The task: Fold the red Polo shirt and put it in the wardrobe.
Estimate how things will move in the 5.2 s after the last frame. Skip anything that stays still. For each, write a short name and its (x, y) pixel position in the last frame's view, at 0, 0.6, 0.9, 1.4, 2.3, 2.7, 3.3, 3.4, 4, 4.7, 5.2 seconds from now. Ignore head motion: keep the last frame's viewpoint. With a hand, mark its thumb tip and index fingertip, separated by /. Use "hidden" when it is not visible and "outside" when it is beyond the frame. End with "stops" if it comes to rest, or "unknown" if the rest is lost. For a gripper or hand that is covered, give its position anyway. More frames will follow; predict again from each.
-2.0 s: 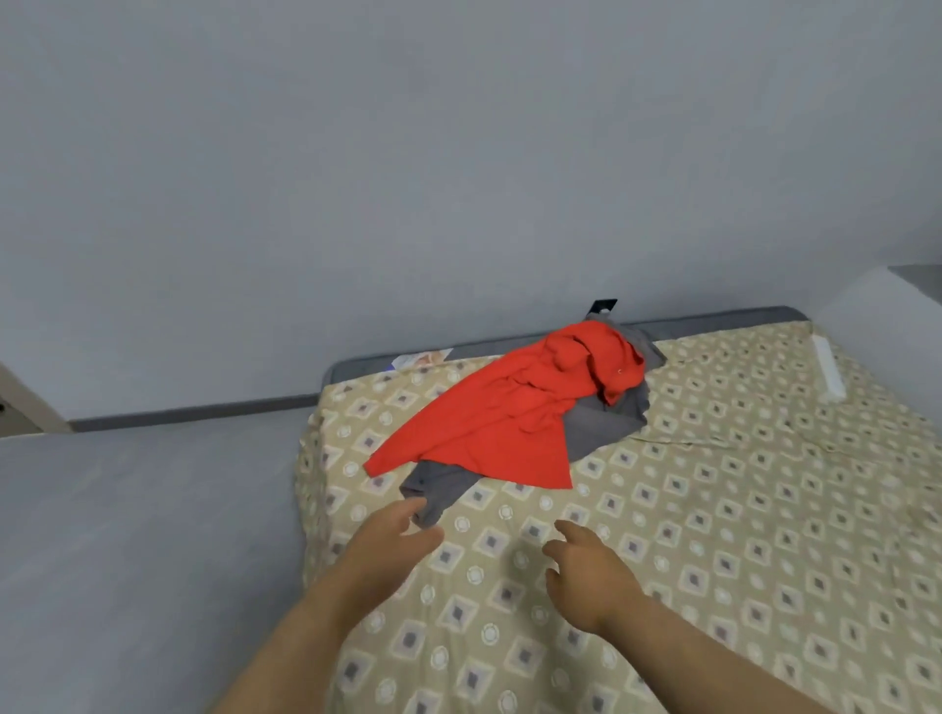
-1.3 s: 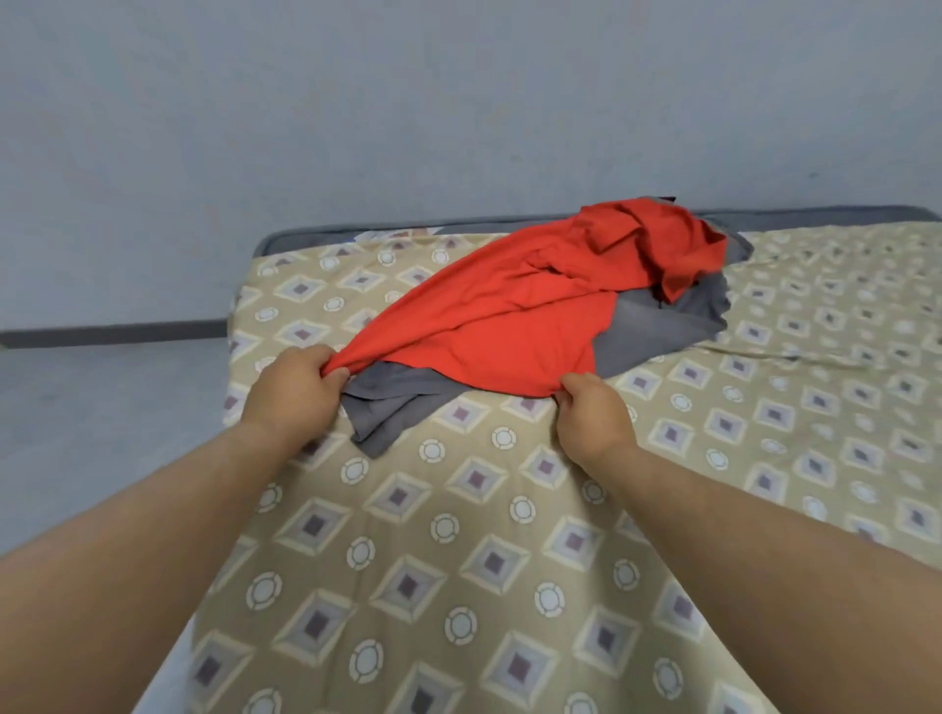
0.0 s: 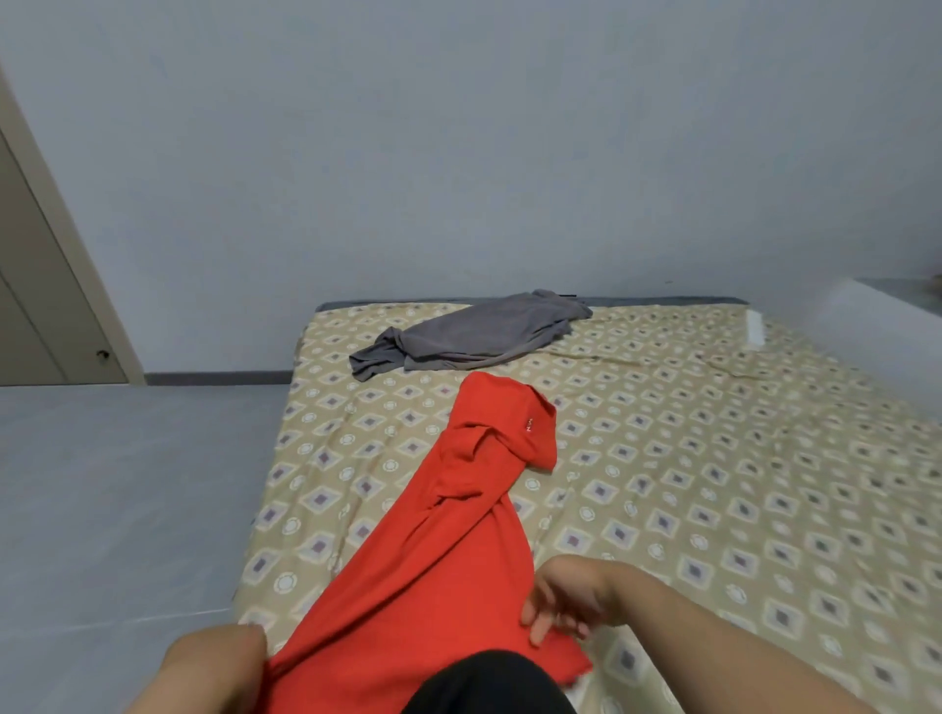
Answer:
red polo shirt: (449, 545) (443, 555) (391, 549) (400, 531) (383, 505) (360, 533) (237, 478) (218, 470) (381, 371) (486, 340) (399, 176)
left hand: (267, 634)/(267, 599) (361, 566)/(360, 576) (294, 539)/(292, 557) (280, 553)/(288, 553) (375, 423)/(370, 384) (319, 364)/(345, 340) (122, 97)/(106, 51) (79, 80)/(57, 16) (65, 26)/outside outside unknown
right hand: (553, 606)/(534, 625) (473, 467)/(490, 446) (374, 442)/(353, 430) (487, 404)/(489, 398) (383, 266)/(380, 281) (362, 211)/(367, 248) (298, 318)/(266, 282) (261, 216)/(236, 212) outside outside unknown

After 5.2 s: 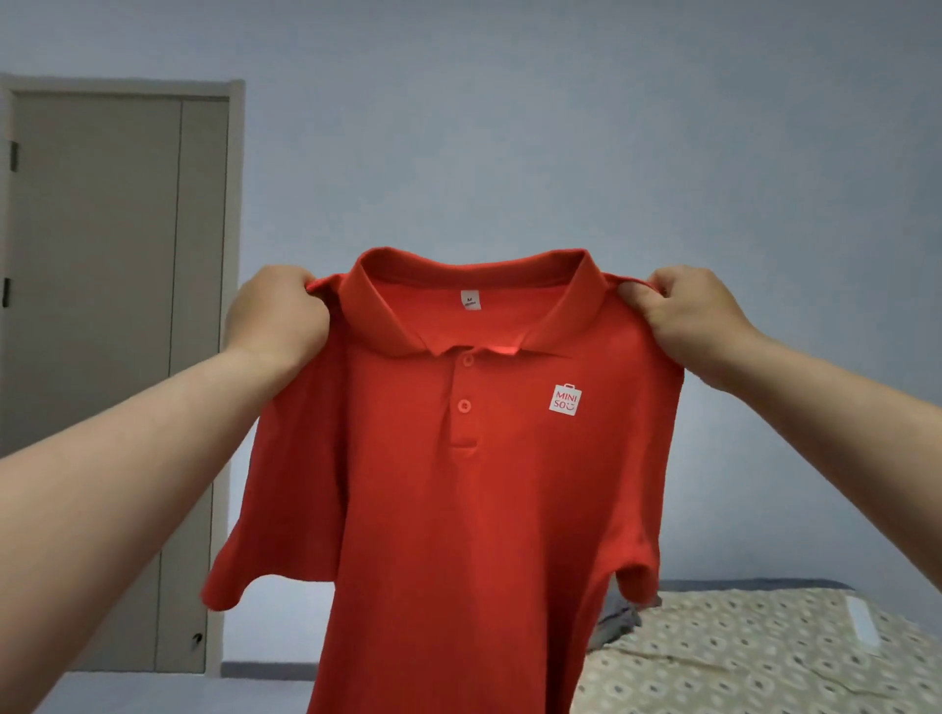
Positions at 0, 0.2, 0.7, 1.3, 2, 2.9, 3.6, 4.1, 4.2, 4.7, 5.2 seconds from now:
red polo shirt: (464, 530) (489, 501) (539, 545) outside outside outside outside outside outside outside outside
left hand: (297, 310)/(306, 321) (290, 236)/(297, 240) (395, 283)/(380, 307) (409, 657)/(414, 677) (421, 689)/(420, 700) outside outside outside outside outside outside
right hand: (620, 280)/(638, 315) (653, 224)/(683, 262) (654, 270)/(707, 304) (599, 621)/(635, 647) outside outside outside outside outside outside outside

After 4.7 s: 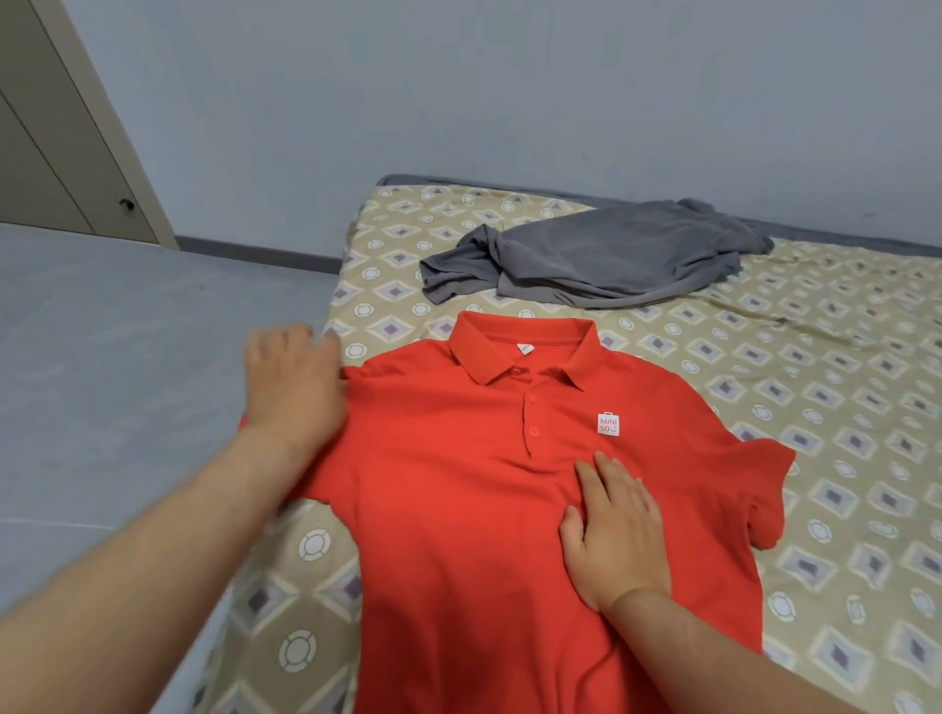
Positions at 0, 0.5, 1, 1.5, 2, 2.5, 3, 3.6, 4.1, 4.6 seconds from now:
red polo shirt: (530, 530) (526, 558) (539, 565) (547, 598) (553, 675) (536, 632) (536, 632) (531, 567) (520, 537) (531, 539)
left hand: (337, 388)/(324, 365) (449, 548)/(430, 481) outside outside outside outside (460, 661)/(407, 583) (574, 545)/(524, 483) (561, 551)/(516, 498) (564, 547)/(519, 490)
right hand: (574, 512)/(581, 474) (576, 517)/(588, 467) outside outside outside outside (712, 693)/(693, 627) (793, 515)/(772, 540) (732, 435)/(726, 457) (811, 500)/(815, 481)

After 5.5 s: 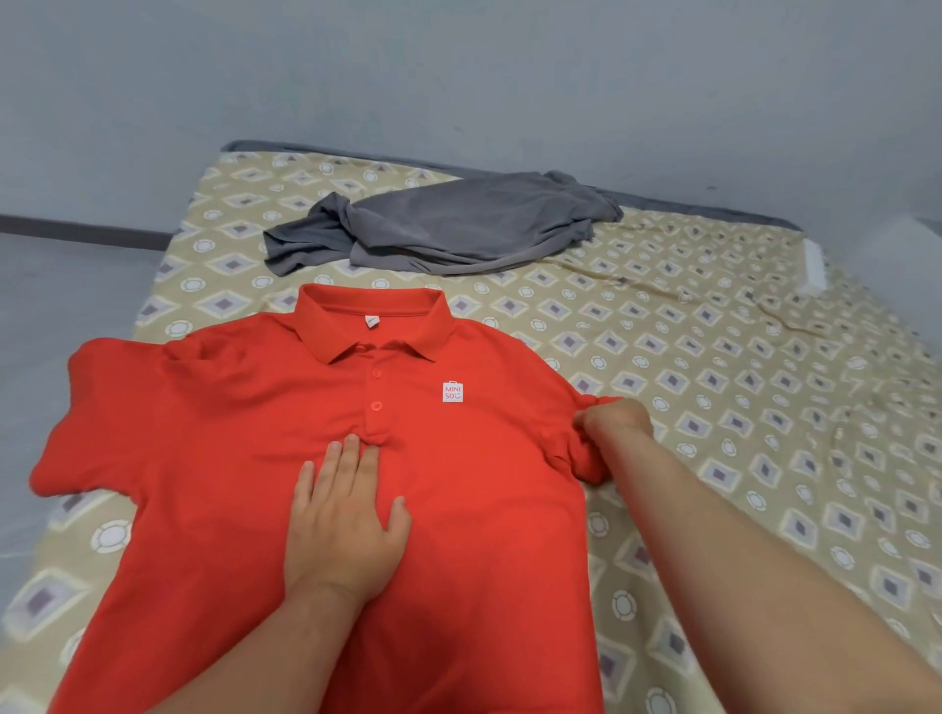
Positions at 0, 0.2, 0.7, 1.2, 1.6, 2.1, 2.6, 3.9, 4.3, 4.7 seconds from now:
red polo shirt: (368, 508) (374, 506) (372, 506) (369, 503) (372, 507) (374, 507) (374, 507) (379, 508) (393, 503) (388, 513)
left hand: (397, 502)/(366, 457) (396, 503)/(366, 459) (397, 502)/(366, 456) (398, 500)/(367, 450) (399, 499)/(369, 447) (399, 498)/(371, 447) (389, 498)/(370, 448) (71, 395)/(53, 366) (281, 406)/(281, 377) (264, 400)/(224, 356)
right hand: (574, 419)/(577, 412) (608, 383)/(612, 384) (592, 393)/(595, 412) (607, 406)/(603, 399) (519, 392)/(513, 355) (487, 450)/(495, 412) (460, 475)/(468, 432) (438, 484)/(448, 433) stops

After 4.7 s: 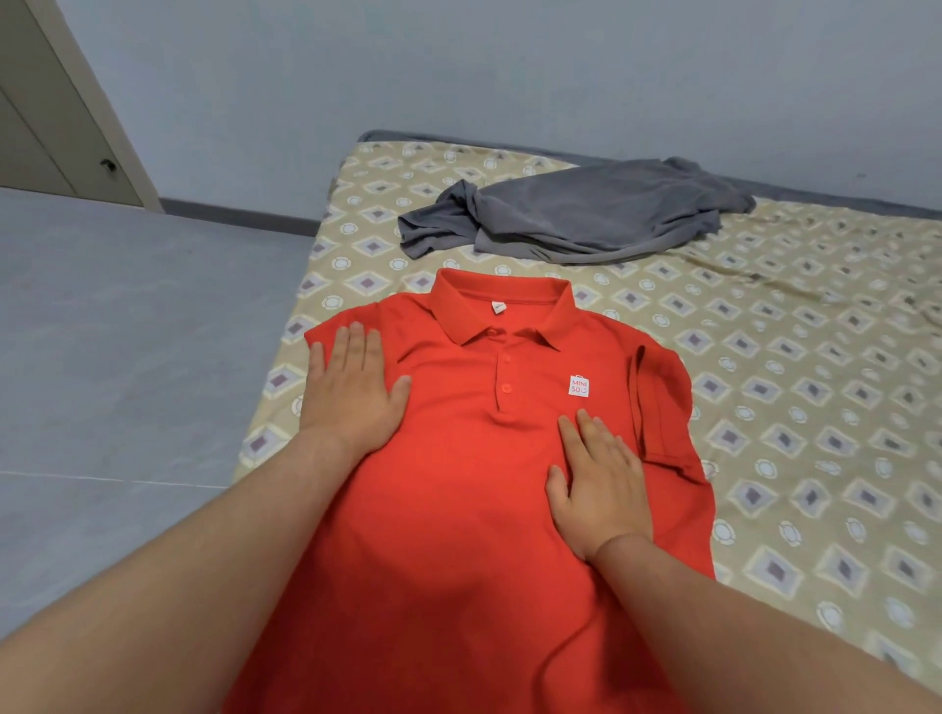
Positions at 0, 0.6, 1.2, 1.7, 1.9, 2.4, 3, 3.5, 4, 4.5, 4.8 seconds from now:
red polo shirt: (486, 486) (486, 486) (476, 474) (480, 478) (483, 488) (496, 462) (495, 470) (456, 525) (459, 495) (466, 465) (465, 451)
left hand: (403, 373)/(367, 330) (384, 583)/(361, 503) outside outside outside outside unknown
right hand: (555, 467)/(564, 416) (569, 558)/(585, 500) outside outside outside outside unknown

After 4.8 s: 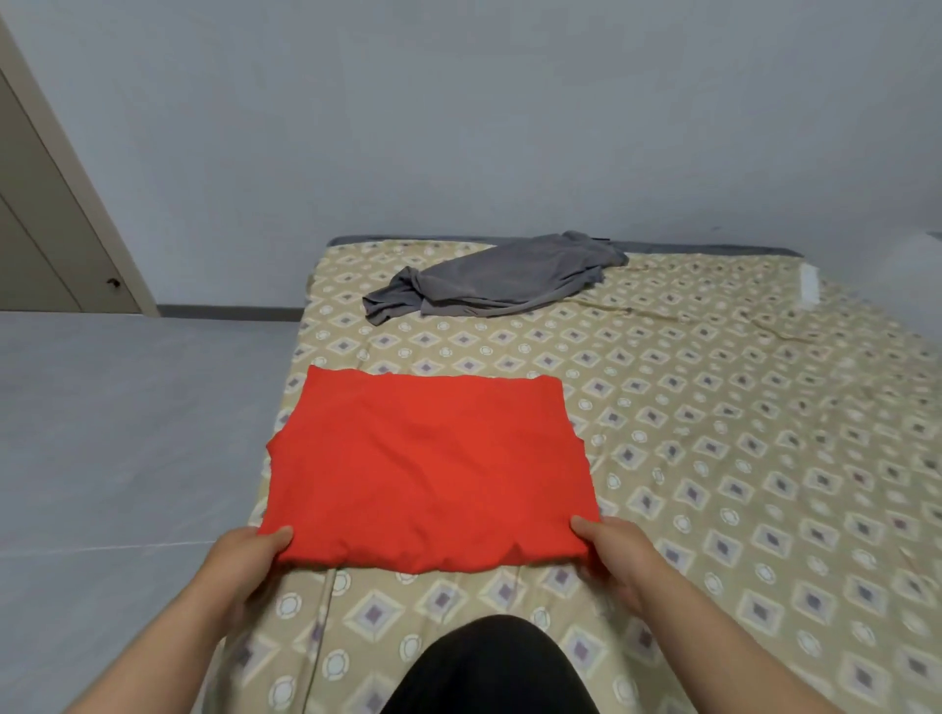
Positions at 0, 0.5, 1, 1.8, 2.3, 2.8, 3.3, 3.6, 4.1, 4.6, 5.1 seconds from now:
red polo shirt: (434, 471) (424, 459) (428, 509) (426, 495) (428, 492) (428, 496) (418, 495) (403, 494) (354, 504) (347, 504) (327, 508)
left hand: (287, 534)/(289, 551) (159, 395)/(159, 388) (202, 380)/(215, 376) (269, 499)/(264, 498) (254, 455)/(262, 465) (283, 533)/(279, 536) (391, 507)/(403, 456) (459, 537)/(443, 483) (326, 503)/(361, 497) (343, 538)/(346, 518) (272, 494)/(274, 508)
right hand: (575, 523)/(569, 533) (669, 391)/(660, 384) (690, 369)/(650, 375) (563, 481)/(570, 479) (586, 453)/(582, 462) (561, 476)/(579, 490) (546, 477)/(525, 443) (511, 466)/(486, 427) (363, 499)/(359, 465) (407, 520)/(380, 498) (355, 543)/(359, 545)

